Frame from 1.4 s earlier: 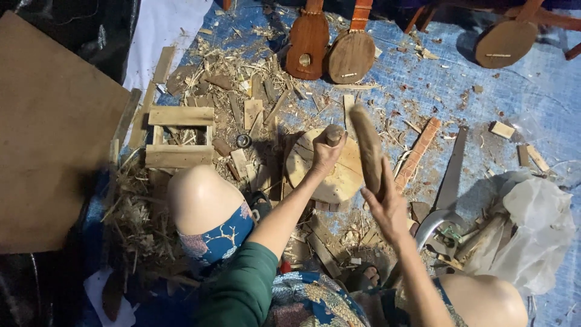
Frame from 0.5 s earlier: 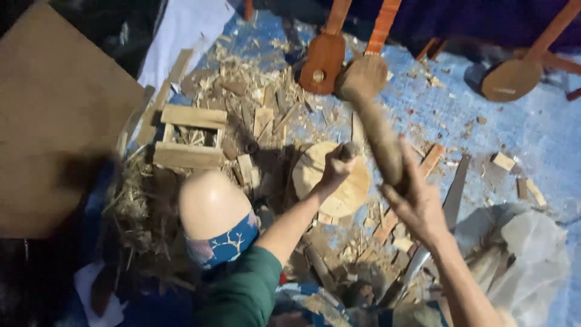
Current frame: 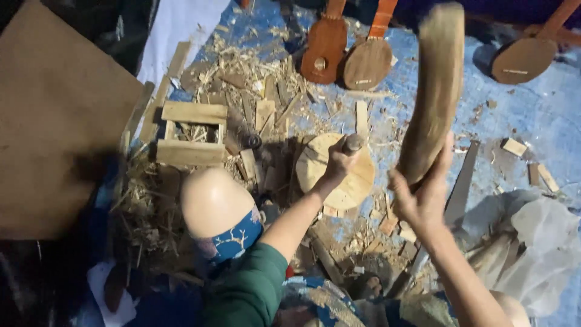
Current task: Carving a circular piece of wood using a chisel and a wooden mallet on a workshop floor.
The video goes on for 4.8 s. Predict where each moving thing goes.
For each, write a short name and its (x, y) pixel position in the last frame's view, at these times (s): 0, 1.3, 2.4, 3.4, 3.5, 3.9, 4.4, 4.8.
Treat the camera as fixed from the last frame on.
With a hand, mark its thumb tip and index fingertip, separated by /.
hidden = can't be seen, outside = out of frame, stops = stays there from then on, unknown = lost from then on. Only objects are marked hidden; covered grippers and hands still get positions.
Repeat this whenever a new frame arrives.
wooden club mallet: (434, 98) (375, 215) (375, 211) (369, 148) (389, 120) (374, 111) (356, 141) (364, 139)
wood-handled chisel: (347, 152) (319, 134) (319, 144) (337, 150) (337, 148) (339, 151) (340, 151) (343, 155)
left hand: (362, 143)/(358, 142) (327, 121)/(321, 120) (335, 131)/(329, 138) (352, 140)/(350, 143) (355, 142)/(350, 141) (353, 146)/(352, 141) (355, 149)/(352, 144) (344, 148)/(346, 152)
right hand: (381, 171)/(449, 130) (360, 217)/(376, 214) (360, 218)/(377, 215) (376, 194)/(390, 165) (381, 174)/(403, 146) (371, 164)/(392, 141) (376, 188)/(387, 163) (371, 189)/(387, 170)

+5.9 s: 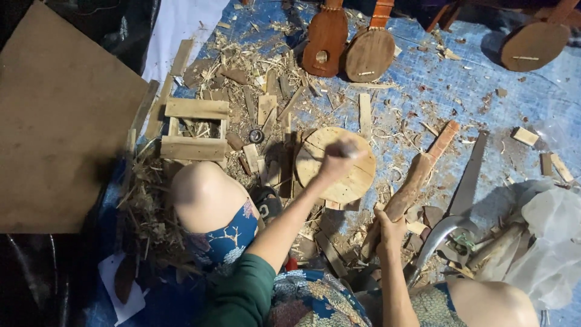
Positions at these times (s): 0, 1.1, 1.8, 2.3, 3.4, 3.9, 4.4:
wooden club mallet: (399, 202) (397, 207) (380, 169) (448, 152) (410, 211) (401, 213) (391, 210)
wood-handled chisel: (341, 153) (357, 183) (350, 160) (347, 153) (352, 197) (360, 193) (354, 182)
left hand: (366, 153)/(355, 152) (379, 187)/(375, 187) (368, 156)/(361, 161) (364, 154)/(366, 145) (374, 208)/(369, 208) (378, 200)/(373, 195) (381, 182)/(373, 178)
right hand: (376, 211)/(388, 214) (370, 217)/(381, 219) (370, 219)/(383, 204) (398, 198)/(427, 190) (382, 217)/(399, 219) (376, 218)/(387, 221) (362, 246)/(380, 238)

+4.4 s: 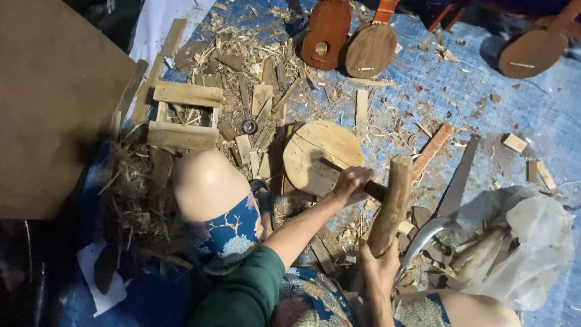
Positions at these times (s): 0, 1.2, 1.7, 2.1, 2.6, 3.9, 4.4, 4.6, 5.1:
wooden club mallet: (390, 209) (396, 229) (430, 243) (421, 232) (410, 228) (393, 225) (389, 224) (389, 223) (385, 223)
wood-handled chisel: (355, 179) (341, 180) (347, 181) (268, 129) (299, 158) (322, 153) (326, 154) (327, 154) (315, 141)
round wooden disc: (323, 158) (310, 151) (305, 150) (306, 148) (338, 163) stops
left hand: (382, 181)/(374, 176) (355, 178)/(369, 174) (378, 184)/(368, 182) (277, 126)/(273, 126) (302, 158)/(297, 155) (325, 157)/(324, 155) (327, 159)/(326, 146) (329, 159)/(327, 149) (328, 143)/(316, 135)
right hand: (359, 243)/(377, 236) (362, 244)/(377, 236) (393, 241)/(405, 246) (386, 234)/(397, 236) (378, 231)/(390, 233) (367, 233)/(378, 230) (364, 233)/(375, 230) (363, 233)/(374, 230) (360, 232)/(369, 230)

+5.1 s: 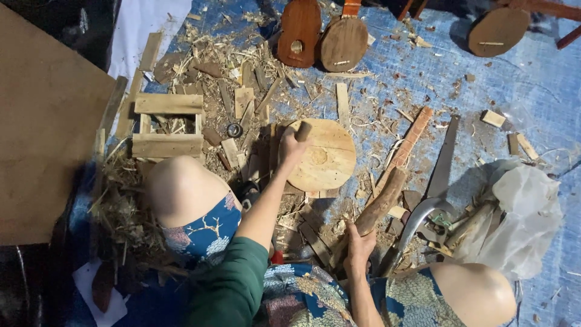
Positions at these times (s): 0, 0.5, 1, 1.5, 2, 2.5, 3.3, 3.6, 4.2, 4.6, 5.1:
wooden club mallet: (373, 213) (371, 212) (370, 212) (369, 210) (352, 127) (352, 121) (342, 134) (346, 140) (371, 163) (371, 164) (363, 173)
wood-handled chisel: (299, 139) (294, 131) (296, 134) (303, 135) (308, 138) (315, 140) (323, 146) (325, 152) (292, 135) (276, 138) (280, 131)
left hand: (311, 140)/(299, 133) (306, 115)/(304, 118) (308, 119)/(306, 123) (322, 124)/(317, 122) (324, 128)/(319, 133) (333, 130)/(327, 133) (335, 142)/(332, 134) (337, 141)/(333, 138) (300, 122)/(295, 127) (269, 116)/(265, 122) (278, 112)/(273, 108)
right hand: (350, 224)/(359, 221) (348, 224)/(358, 221) (347, 224)/(356, 221) (344, 224)/(355, 222) (354, 172)/(371, 160) (353, 172)/(373, 150) (370, 179)/(379, 155) (361, 187)/(375, 167) (348, 174)/(362, 171) (349, 175)/(362, 172) (338, 181)/(351, 180)

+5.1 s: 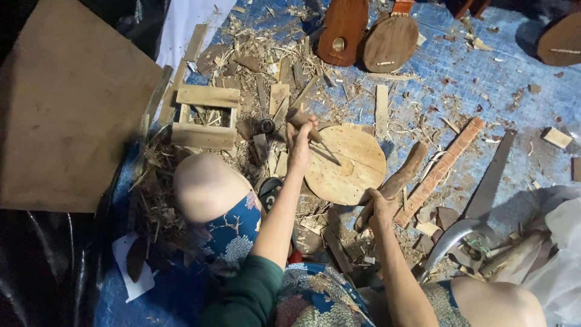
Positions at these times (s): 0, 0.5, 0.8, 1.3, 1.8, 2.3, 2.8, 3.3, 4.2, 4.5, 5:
wooden club mallet: (395, 183) (393, 185) (393, 186) (393, 186) (393, 186) (398, 143) (350, 133) (392, 94) (378, 137) (401, 182) (393, 181)
wood-handled chisel: (312, 134) (313, 138) (313, 138) (312, 142) (314, 142) (322, 141) (331, 151) (337, 149) (335, 153) (326, 146) (309, 148)
left hand: (312, 116)/(307, 112) (318, 128)/(299, 121) (318, 126)/(300, 119) (321, 127)/(301, 122) (323, 129)/(313, 127) (342, 134)/(334, 135) (348, 141)/(345, 143) (350, 146)/(345, 136) (348, 142)/(340, 151) (338, 137)/(334, 142) (312, 131)/(305, 131)
right hand: (367, 189)/(382, 189) (368, 191)/(382, 191) (368, 190)/(382, 191) (368, 190)/(381, 192) (368, 190)/(381, 191) (384, 182)/(405, 170) (392, 165)/(394, 149) (374, 158)/(407, 134) (379, 182)/(394, 166) (376, 196)/(392, 189) (366, 193)/(385, 190)

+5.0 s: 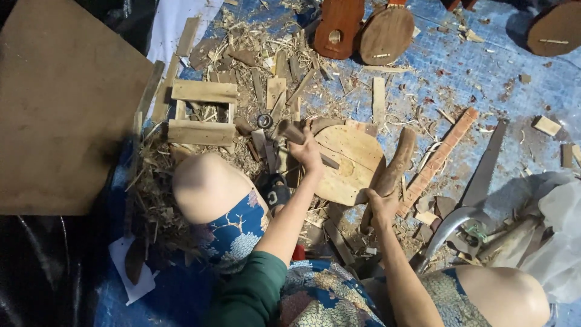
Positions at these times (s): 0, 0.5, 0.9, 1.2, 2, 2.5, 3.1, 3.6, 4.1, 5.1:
wooden club mallet: (391, 176) (390, 181) (393, 181) (392, 179) (391, 181) (405, 157) (349, 133) (359, 111) (348, 142) (391, 175)
wood-handled chisel: (307, 144) (302, 146) (310, 143) (313, 143) (316, 145) (322, 145) (332, 148) (336, 151) (338, 154) (299, 143)
left hand: (309, 127)/(302, 127) (294, 123)/(296, 134) (316, 125)/(314, 135) (320, 125)/(319, 138) (329, 131)/(327, 143) (341, 135)/(334, 144) (347, 139)/(343, 145) (348, 145)/(345, 147) (351, 151)/(347, 149) (293, 122)/(294, 133)
right hand: (365, 188)/(383, 185) (362, 188)/(378, 184) (363, 186)/(378, 186) (362, 185)/(377, 185) (360, 188)/(375, 187) (372, 186)/(388, 185) (385, 169)/(388, 149) (380, 161)/(394, 139) (372, 183)/(382, 164) (371, 188)/(385, 183)

